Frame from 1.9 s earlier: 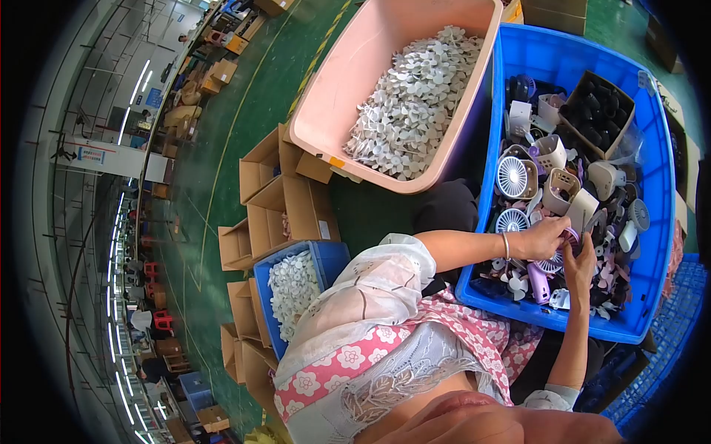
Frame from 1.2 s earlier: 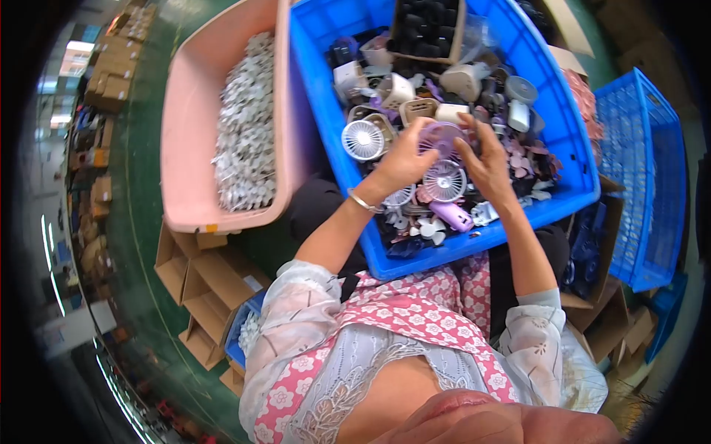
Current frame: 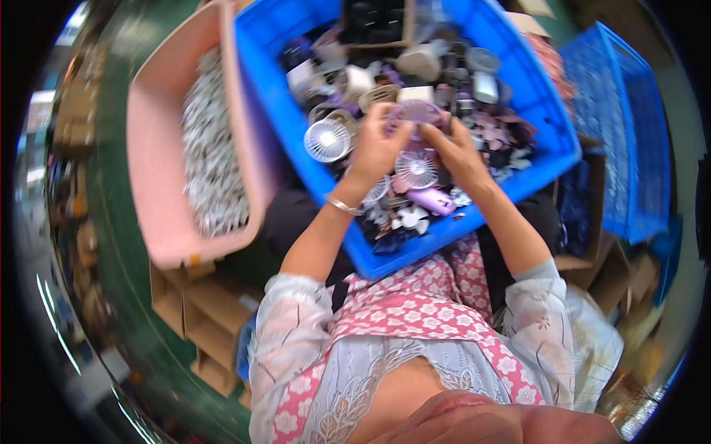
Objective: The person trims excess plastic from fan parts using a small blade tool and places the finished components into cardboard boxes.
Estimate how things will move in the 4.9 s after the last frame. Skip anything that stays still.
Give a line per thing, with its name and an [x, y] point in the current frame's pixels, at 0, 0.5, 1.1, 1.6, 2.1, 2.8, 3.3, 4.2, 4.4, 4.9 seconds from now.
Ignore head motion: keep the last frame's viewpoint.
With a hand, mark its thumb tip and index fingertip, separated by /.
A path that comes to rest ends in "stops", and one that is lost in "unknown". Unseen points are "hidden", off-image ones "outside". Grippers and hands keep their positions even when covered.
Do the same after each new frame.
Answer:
purple round fan grille: [416, 120] [417, 127] [414, 139] [414, 135] [355, 102] [389, 114] [391, 123] [395, 104] [383, 98] [368, 103]
dark-handled blade tool: hidden hidden hidden hidden [435, 134] [413, 143] [405, 141] [443, 164] [441, 168] [434, 147]
left hand: [411, 125]/[403, 112] [414, 136]/[414, 123] [417, 147]/[418, 138] [411, 141]/[413, 126] [355, 109]/[343, 87] [388, 123]/[388, 100] [390, 129]/[393, 110] [403, 117]/[393, 90] [383, 111]/[375, 86] [379, 114]/[368, 84]
right hand: [425, 129]/[427, 128] [419, 139]/[426, 125] [416, 149]/[423, 135] [423, 142]/[430, 133] [431, 145]/[428, 115] [423, 158]/[410, 127] [432, 174]/[410, 137] [436, 142]/[416, 119] [432, 148]/[414, 120] [434, 154]/[420, 120]

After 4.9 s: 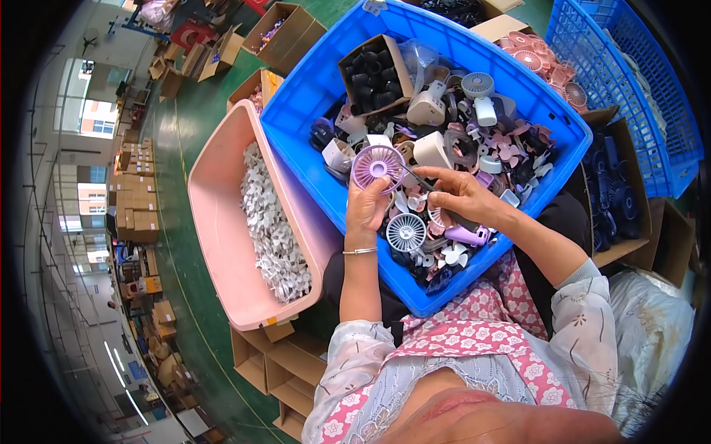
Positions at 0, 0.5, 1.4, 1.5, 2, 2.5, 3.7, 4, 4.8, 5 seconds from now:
purple round fan grille: [378, 170] [395, 176] [400, 179] [404, 181] [407, 182] [390, 161] [404, 168] [404, 170] [406, 186] [410, 179]
dark-handled blade tool: [433, 192] [412, 187] [413, 189] [414, 191] [427, 197] [445, 199] [421, 179] [419, 177] [420, 188] [422, 182]
left hand: [388, 177]/[373, 154] [396, 177]/[393, 161] [405, 183]/[403, 168] [405, 187]/[405, 172] [405, 189]/[407, 174] [391, 168]/[383, 156] [407, 173]/[405, 157] [407, 174]/[404, 158] [408, 194]/[406, 176] [411, 187]/[408, 168]
right hand: [433, 198]/[416, 173] [433, 206]/[415, 180] [435, 209]/[420, 187] [433, 208]/[420, 187] [434, 209]/[420, 189] [435, 180]/[414, 170] [441, 199]/[422, 171] [441, 199]/[423, 172] [445, 203]/[427, 189] [442, 199]/[428, 181]

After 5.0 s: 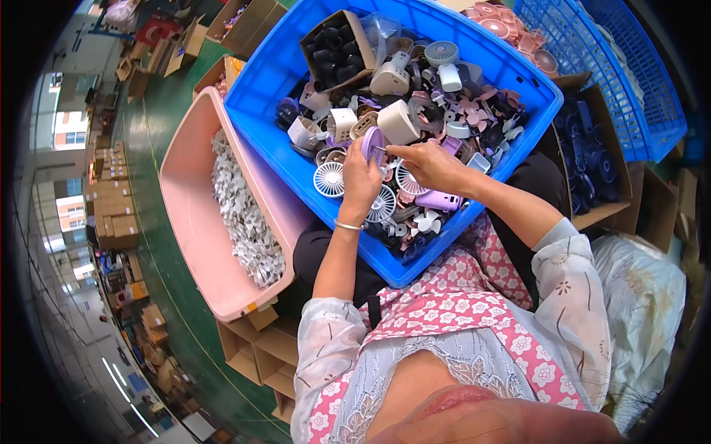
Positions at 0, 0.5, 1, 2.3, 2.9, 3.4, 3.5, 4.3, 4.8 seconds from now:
purple round fan grille: [373, 147] [346, 133] [412, 163] [395, 107] [387, 145] [383, 175] [381, 178] [376, 166] [366, 185]
dark-handled blade tool: [384, 149] [388, 151] hidden [437, 115] [412, 129] [419, 163] stops
left hand: [375, 155]/[370, 136] [349, 148]/[343, 130] [412, 169]/[404, 153] [400, 203]/[389, 185] [366, 152]/[388, 145] [377, 167]/[387, 156] [372, 164]/[386, 159] [366, 154]/[373, 151] [361, 174]/[363, 171]
right hand: [407, 164]/[391, 147] [393, 160]/[393, 157] [402, 141]/[404, 147] [415, 94]/[413, 89] [398, 132]/[395, 127] [393, 151]/[391, 157] [391, 155]/[388, 159] [401, 157]/[393, 147] [399, 161]/[394, 147]

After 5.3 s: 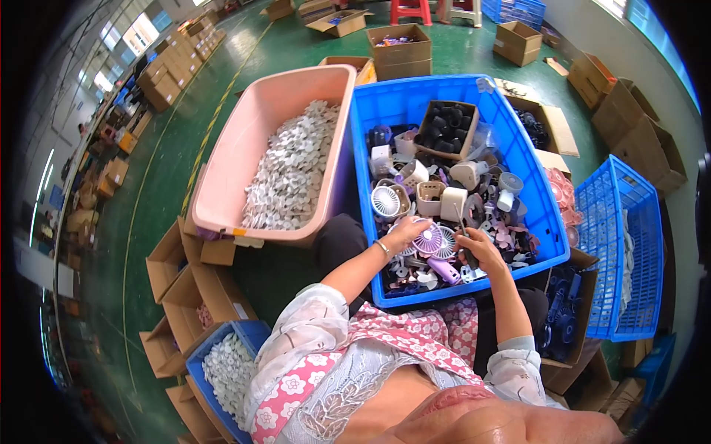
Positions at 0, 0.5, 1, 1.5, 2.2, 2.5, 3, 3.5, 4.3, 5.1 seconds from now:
purple round fan grille: [427, 236] [282, 227] [230, 271] [202, 206] hidden hidden hidden hidden hidden hidden
dark-handled blade tool: [467, 244] [446, 271] [438, 265] [437, 270] [440, 258] [441, 259] [446, 255] [455, 231] [446, 240] [430, 250]
left hand: [432, 220]/[433, 226] [262, 215]/[275, 208] [227, 274]/[229, 275] [198, 214]/[206, 212] [180, 240]/[179, 239] [228, 195]/[227, 193] [417, 223]/[419, 224] [415, 181]/[417, 189] [416, 187]/[417, 190] [417, 191]/[417, 201]
right hand: [459, 236]/[456, 237] [438, 271]/[431, 265] [436, 269]/[435, 268] [437, 269]/[440, 270] [436, 268]/[438, 268] [432, 266]/[439, 268] [442, 266]/[440, 263] [452, 236]/[454, 231] [446, 245]/[446, 241] [432, 257]/[436, 252]

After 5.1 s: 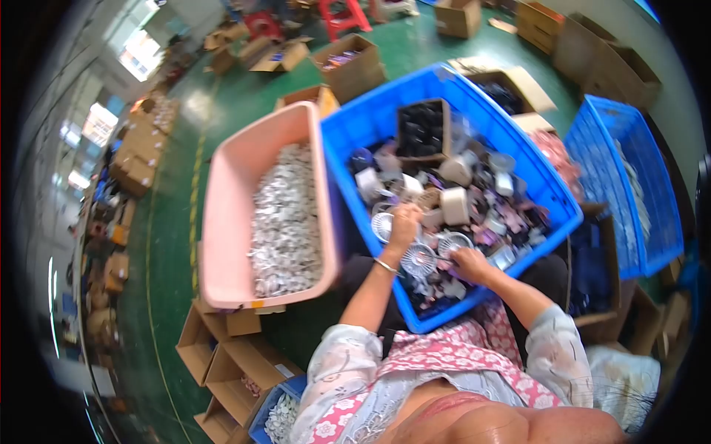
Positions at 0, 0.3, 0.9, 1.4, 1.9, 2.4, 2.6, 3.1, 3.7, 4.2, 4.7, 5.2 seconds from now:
dark-handled blade tool: [447, 261] [453, 265] [457, 260] [459, 259] [459, 258] [459, 259] [460, 258] [459, 257] [463, 254] [457, 252] [457, 249] [448, 242]
white round fan grille: [418, 261] [418, 261] [418, 261] [418, 261] [418, 261] [418, 261] [418, 261] [418, 261] [418, 261] [417, 210] [434, 259] [427, 264]
left hand: [415, 211]/[418, 221] [424, 236]/[420, 229] [425, 241]/[419, 233] [430, 243]/[421, 239] [423, 246]/[417, 242] [426, 250]/[418, 241] [421, 251]/[419, 241] [423, 257]/[422, 244] [438, 250]/[424, 247] [402, 199]/[410, 189] [428, 243]/[427, 241] [423, 260]/[416, 259]
right hand: [451, 267]/[453, 260] [451, 272]/[458, 267] [460, 265]/[463, 261] [461, 266]/[466, 262] [458, 267]/[465, 262] [461, 264]/[465, 261] [460, 263]/[465, 255] [461, 262]/[465, 259] [462, 259]/[467, 255] [460, 258]/[462, 253] [461, 257]/[465, 252] [446, 251]/[437, 226]

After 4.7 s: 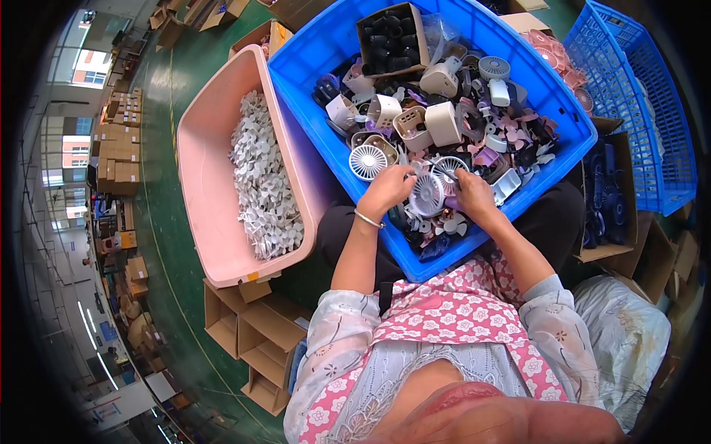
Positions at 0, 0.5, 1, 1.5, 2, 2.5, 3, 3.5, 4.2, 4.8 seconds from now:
dark-handled blade tool: [451, 178] [428, 202] [383, 381] [323, 374] [473, 229] [473, 203] [469, 204] [469, 200] [474, 203] [474, 203]
white round fan grille: [368, 162] [368, 162] [368, 162] [397, 183] [430, 207] [426, 193] [421, 179] [415, 178] stops
left hand: [414, 179]/[413, 175] [414, 195]/[406, 194] [406, 171]/[400, 163] [379, 165]/[371, 154] [438, 217]/[435, 193] [428, 162]/[419, 157] [424, 185]/[417, 173] [419, 199]/[416, 180] [411, 197]/[417, 178] [423, 187]/[420, 179]
right hand: [458, 187]/[461, 181] [425, 214]/[409, 181] [376, 380]/[326, 373] [431, 406]/[379, 399] [469, 247]/[461, 229] [467, 207]/[470, 200] [467, 209]/[468, 198] [467, 206]/[471, 197] stops

